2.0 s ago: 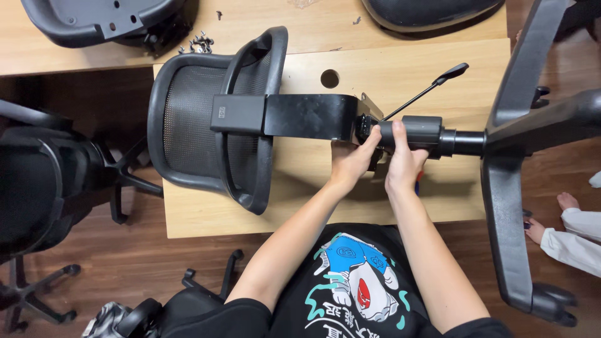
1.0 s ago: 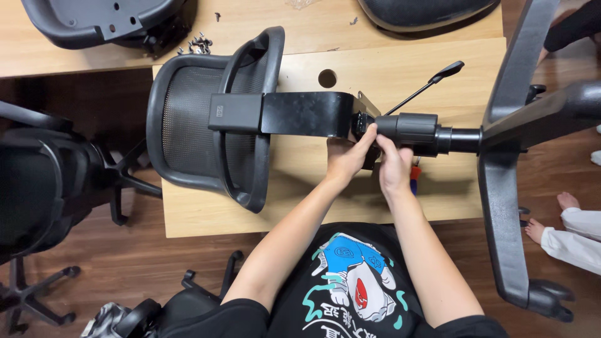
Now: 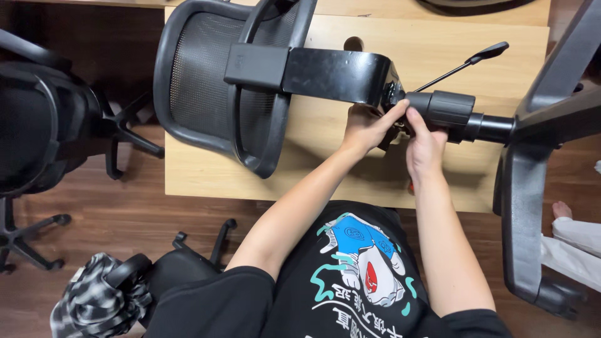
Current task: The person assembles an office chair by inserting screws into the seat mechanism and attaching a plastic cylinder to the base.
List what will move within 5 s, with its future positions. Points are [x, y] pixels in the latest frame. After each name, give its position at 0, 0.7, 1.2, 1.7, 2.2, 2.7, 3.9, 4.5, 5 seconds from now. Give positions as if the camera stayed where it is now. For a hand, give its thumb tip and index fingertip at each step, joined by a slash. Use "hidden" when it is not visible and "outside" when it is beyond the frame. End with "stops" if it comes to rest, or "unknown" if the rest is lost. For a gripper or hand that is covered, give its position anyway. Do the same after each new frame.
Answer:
black ribbed plastic cylinder knob: [441, 109] [440, 108] [441, 108] [441, 108] [439, 109] [437, 109] [429, 113] stops
left hand: [404, 106]/[391, 115] [403, 103]/[394, 106] [404, 105]/[394, 103] [405, 106]/[395, 104] [405, 107]/[394, 107] [404, 105]/[393, 98] [403, 104]/[391, 100] [376, 119]/[379, 115] [403, 119]/[389, 115]
right hand: [413, 111]/[423, 99] [410, 114]/[416, 101] [415, 115]/[420, 99] [408, 114]/[419, 102] [411, 107]/[424, 99] [453, 107]/[472, 79] [461, 94]/[444, 106] [440, 115]/[449, 106] [422, 124]/[450, 98]

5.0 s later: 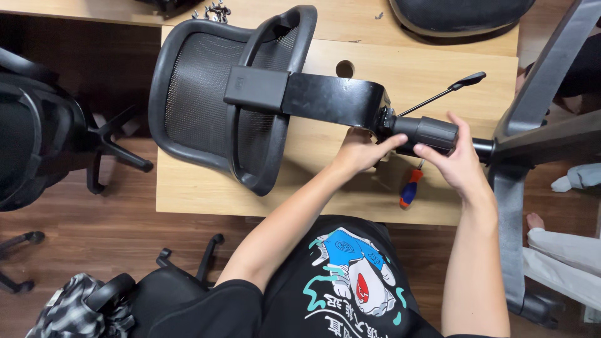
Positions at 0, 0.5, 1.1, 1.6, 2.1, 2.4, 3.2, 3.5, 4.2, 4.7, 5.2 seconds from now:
left hand: [403, 140]/[388, 136] [396, 121]/[390, 127] [397, 124]/[389, 133] [398, 126]/[392, 128] [398, 126]/[390, 125] [398, 125]/[390, 127] [399, 127]/[393, 127] [400, 126]/[393, 124] [402, 127]/[392, 123] [401, 126]/[392, 127] [401, 126]/[390, 133]
right hand: [419, 145]/[444, 122] [403, 149]/[422, 120] [401, 140]/[406, 133] [405, 130]/[408, 120] [412, 125]/[411, 122] [405, 145]/[412, 118] [407, 142]/[413, 118] [402, 146]/[406, 125] [442, 137]/[452, 112] [427, 136]/[442, 116] [402, 135]/[418, 117]

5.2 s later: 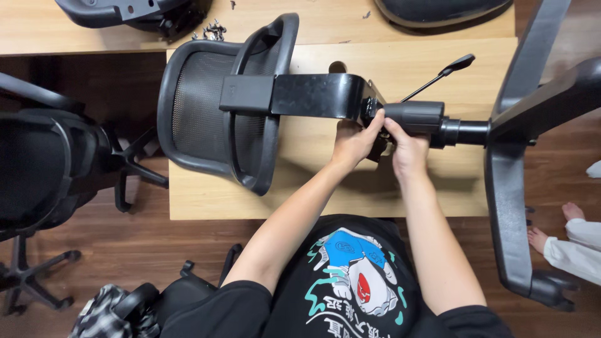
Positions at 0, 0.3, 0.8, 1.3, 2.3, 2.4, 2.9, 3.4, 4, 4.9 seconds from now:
right hand: [386, 125]/[401, 105] [387, 121]/[400, 109] [388, 121]/[401, 110] [387, 121]/[396, 111] [391, 119]/[402, 112] [389, 124]/[401, 109] [393, 117]/[401, 111] [388, 121]/[398, 109] [385, 121]/[396, 108] [416, 100]/[422, 104]

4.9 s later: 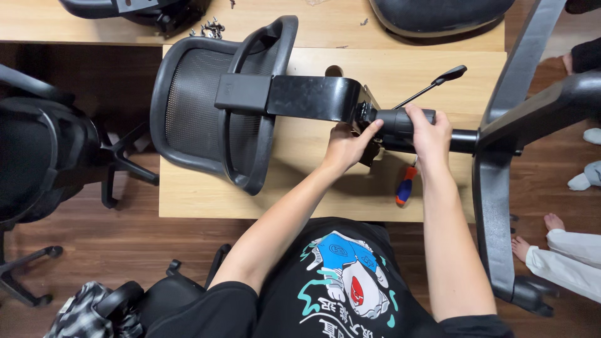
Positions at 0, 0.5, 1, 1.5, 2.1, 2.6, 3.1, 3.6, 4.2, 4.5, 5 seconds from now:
black ribbed plastic cylinder knob: [406, 123] [404, 124] [405, 123] [401, 118] [399, 121] [395, 123] [392, 122] [397, 122] [394, 122] [392, 125] [398, 124]
left hand: [379, 124]/[369, 133] [379, 124]/[369, 130] [378, 130]/[369, 130] [375, 128]/[366, 130] [372, 129]/[361, 130] [370, 130]/[359, 131] [369, 131]/[358, 128] [374, 131]/[362, 130] [370, 130]/[360, 133] [371, 129]/[361, 134] [372, 139]/[363, 133]
right hand: [412, 107]/[417, 112] [404, 113]/[403, 107] [388, 142]/[405, 104] [385, 133]/[403, 104] [389, 140]/[403, 116] [386, 138]/[395, 109] [381, 136]/[391, 106] [383, 137]/[396, 114] [379, 138]/[393, 115] [378, 147]/[392, 108] [386, 148]/[396, 128]

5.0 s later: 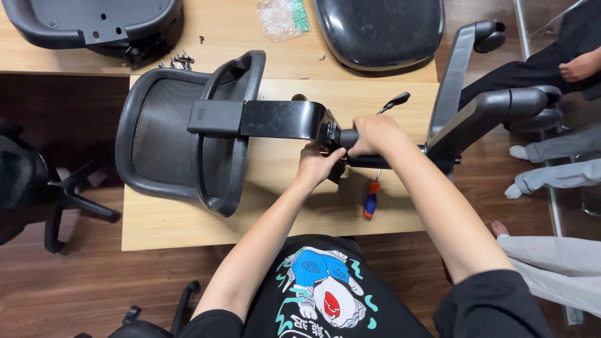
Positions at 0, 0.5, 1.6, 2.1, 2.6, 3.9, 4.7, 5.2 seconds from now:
left hand: [343, 151]/[333, 147] [346, 158]/[334, 154] [344, 161]/[340, 158] [339, 154]/[335, 153] [341, 154]/[334, 155] [341, 156]/[334, 153] [339, 158]/[331, 153] [336, 155]/[329, 151]
right hand: [355, 159]/[362, 142] [360, 166]/[366, 152] [357, 150]/[358, 145] [354, 140]/[356, 130] [353, 151]/[356, 146] [356, 154]/[360, 144] [353, 156]/[361, 143] [346, 135]/[349, 126]

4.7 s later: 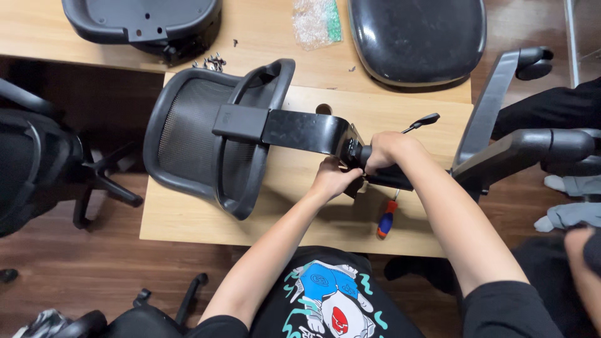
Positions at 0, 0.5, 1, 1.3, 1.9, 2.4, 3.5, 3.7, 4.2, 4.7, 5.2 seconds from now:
left hand: [359, 170]/[351, 165] [356, 168]/[349, 163] [358, 168]/[351, 160] [354, 169]/[349, 160] [355, 168]/[347, 158] [354, 170]/[349, 160] [355, 168]/[349, 154] [356, 164]/[352, 163] [357, 154]/[352, 158] [359, 158]/[353, 157] [358, 153]/[350, 164]
right hand: [373, 170]/[382, 158] [368, 148]/[372, 139] [371, 154]/[377, 141] [372, 159]/[374, 152] [366, 150]/[371, 144] [370, 150]/[374, 139] [368, 160]/[371, 149] [369, 150]/[372, 144] [363, 158]/[370, 150] [366, 156]/[371, 153] [369, 155]/[371, 145]

